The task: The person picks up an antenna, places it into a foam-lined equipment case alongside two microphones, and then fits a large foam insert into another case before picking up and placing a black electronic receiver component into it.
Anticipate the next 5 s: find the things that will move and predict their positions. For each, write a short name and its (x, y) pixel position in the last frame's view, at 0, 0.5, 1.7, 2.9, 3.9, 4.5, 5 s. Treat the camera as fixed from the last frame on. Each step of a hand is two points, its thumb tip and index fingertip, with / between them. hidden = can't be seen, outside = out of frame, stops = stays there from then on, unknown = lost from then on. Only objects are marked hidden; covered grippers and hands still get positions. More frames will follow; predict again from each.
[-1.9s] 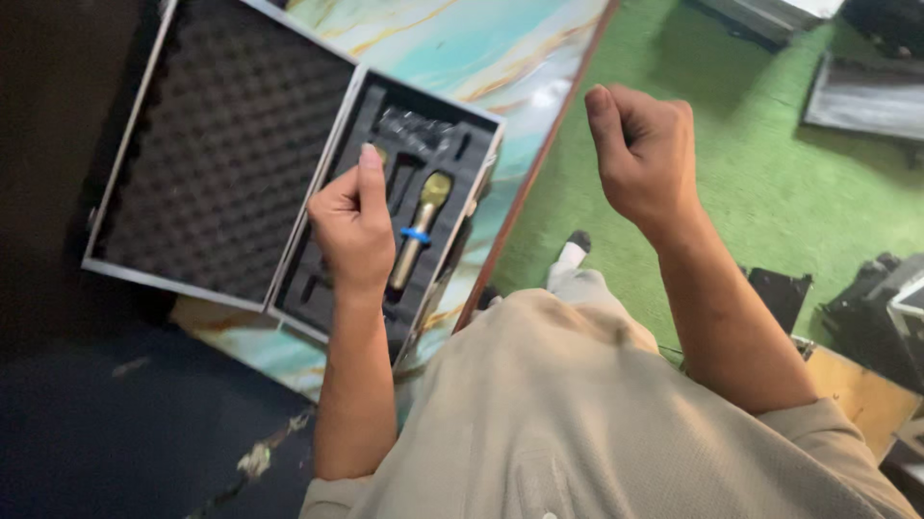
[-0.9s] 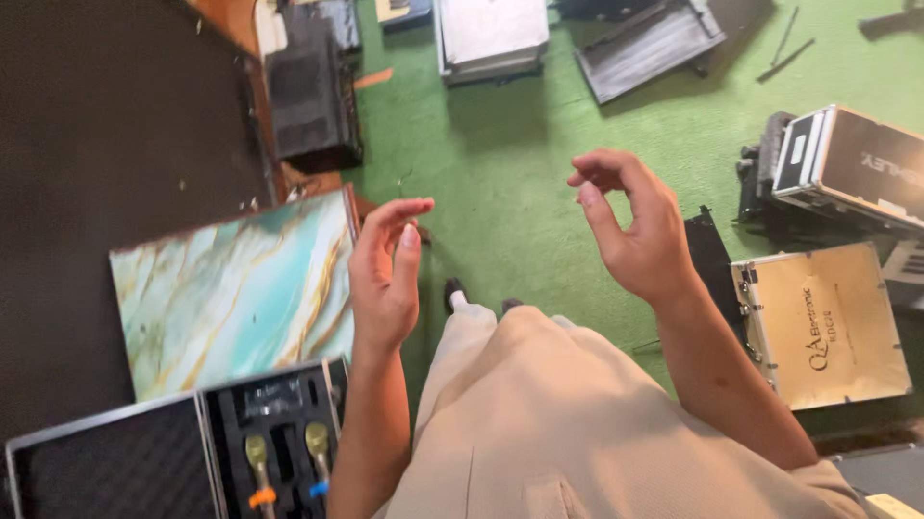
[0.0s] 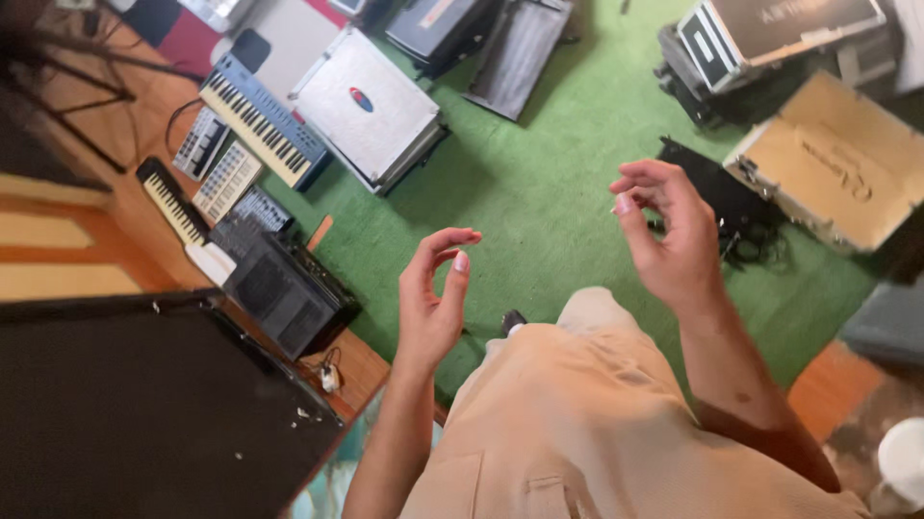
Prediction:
left hand: (465, 253)/(469, 232) (549, 170)/(556, 151) outside outside outside outside outside
right hand: (623, 199)/(628, 171) (719, 162)/(735, 137) outside outside outside outside outside

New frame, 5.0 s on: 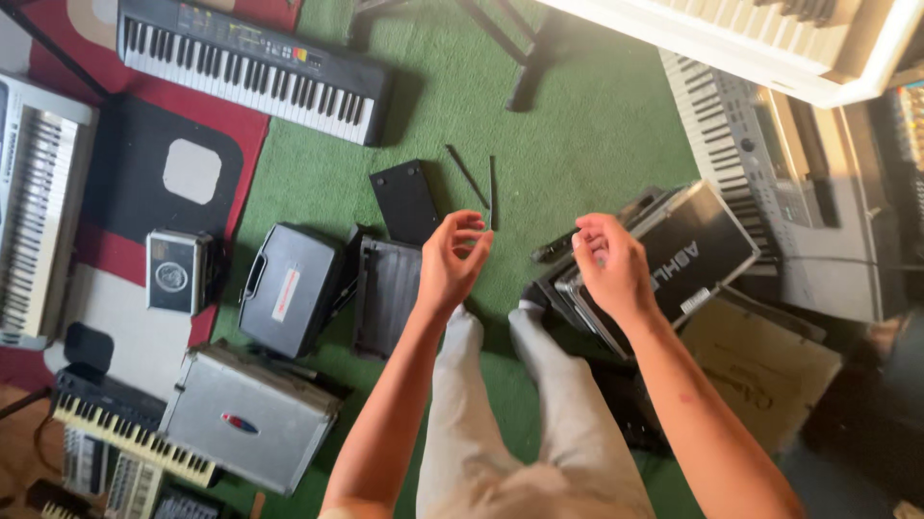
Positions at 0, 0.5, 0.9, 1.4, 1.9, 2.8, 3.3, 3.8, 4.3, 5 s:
black rod antenna: (492, 192) (492, 192) (492, 192) (513, 182) (502, 181) (449, 152) (452, 154) (424, 161) (370, 235) (379, 304)
left hand: (489, 236)/(479, 217) (487, 198)/(481, 191) (485, 193)/(481, 190) (501, 196)/(495, 194) (496, 197)/(490, 197) (457, 268)/(452, 257) (448, 326)/(449, 304) (432, 332)/(429, 293) (370, 347)/(371, 323) (317, 487)/(307, 468)
right hand: (576, 238)/(580, 222) (524, 199)/(529, 193) (502, 191)/(507, 186) (497, 193)/(503, 194) (491, 202)/(497, 204) (466, 296)/(471, 278) (461, 345)/(465, 322) (452, 349)/(453, 327) (446, 338)/(438, 317) (395, 362)/(377, 350)

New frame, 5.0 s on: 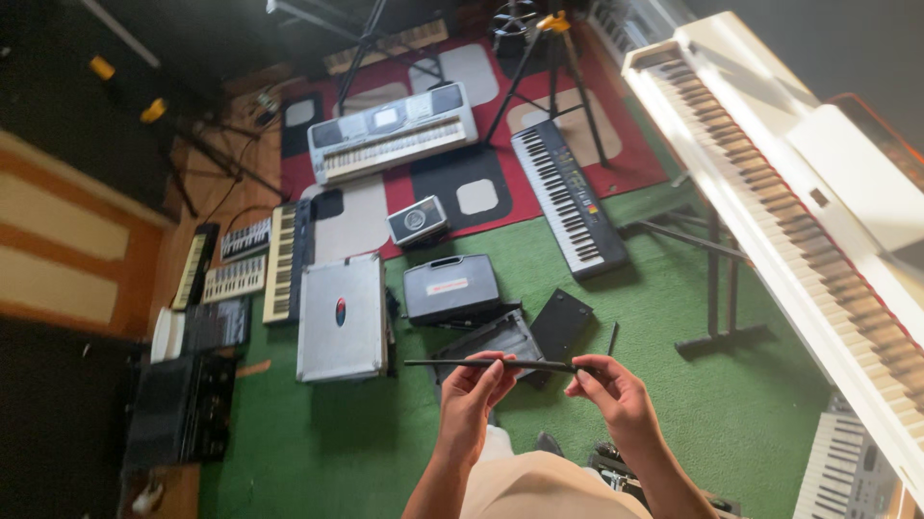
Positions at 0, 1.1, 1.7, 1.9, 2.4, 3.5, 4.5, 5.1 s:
black rod antenna: (498, 363) (181, 510) outside outside outside outside outside outside
left hand: (495, 368)/(499, 357) outside outside outside outside outside outside outside
right hand: (582, 376)/(575, 363) (242, 428)/(243, 417) outside outside outside outside outside outside

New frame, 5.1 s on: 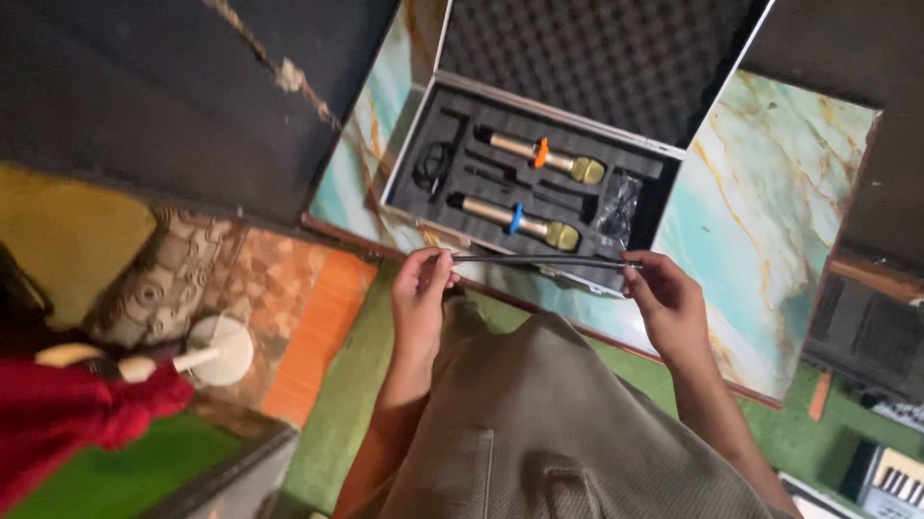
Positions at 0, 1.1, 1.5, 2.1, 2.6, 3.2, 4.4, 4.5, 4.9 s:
black rod antenna: (540, 259) (543, 240) (542, 244) (548, 244) (540, 249) (534, 245) (516, 241) (513, 237) (512, 232)
left hand: (447, 256)/(449, 251) (461, 227)/(465, 224) (459, 223)/(462, 222) (469, 223)/(470, 224) (480, 234)/(476, 229) (477, 237)/(474, 236) (503, 260)/(499, 227) (505, 267)/(500, 232) (487, 256)/(485, 222)
right hand: (629, 271)/(626, 256) (622, 270)/(625, 257) (620, 271)/(617, 257) (615, 274)/(617, 260) (605, 265)/(609, 256) (593, 259)/(597, 247) (520, 272)/(533, 236) (511, 272)/(528, 233) (537, 261)/(548, 233)

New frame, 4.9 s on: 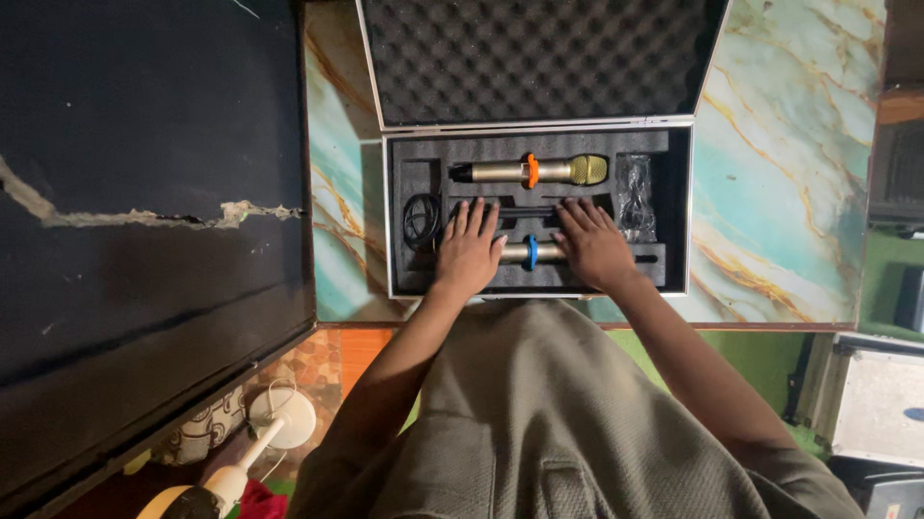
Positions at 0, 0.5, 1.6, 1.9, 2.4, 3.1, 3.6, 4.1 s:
black rod antenna: (525, 212) (537, 208) (479, 246) (479, 246) (479, 246) (479, 246) hidden hidden
left hand: (503, 240)/(494, 206) (509, 234)/(505, 200) (434, 242)/(435, 207) (433, 250)/(441, 215) (593, 306)/(628, 260) outside outside outside
right hand: (557, 236)/(562, 203) (564, 239)/(567, 209) (617, 270)/(631, 230) (620, 306)/(643, 263) (737, 506)/(814, 488) outside outside outside

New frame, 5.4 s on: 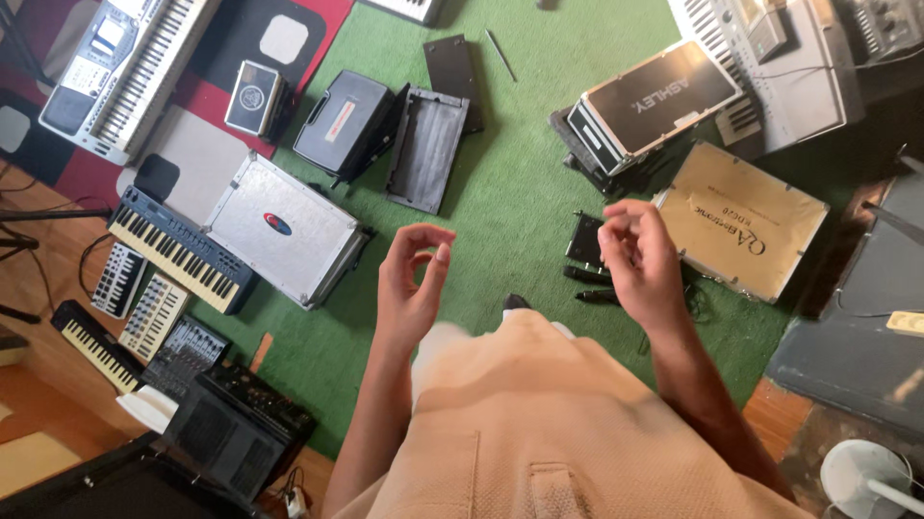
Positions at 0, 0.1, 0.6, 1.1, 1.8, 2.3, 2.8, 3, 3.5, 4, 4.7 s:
left hand: (445, 249)/(442, 239) (448, 217)/(446, 203) (428, 78)/(427, 66) outside outside outside outside outside outside outside outside
right hand: (604, 235)/(610, 219) (603, 203)/(608, 182) (572, 80)/(574, 52) outside outside outside outside outside outside outside outside

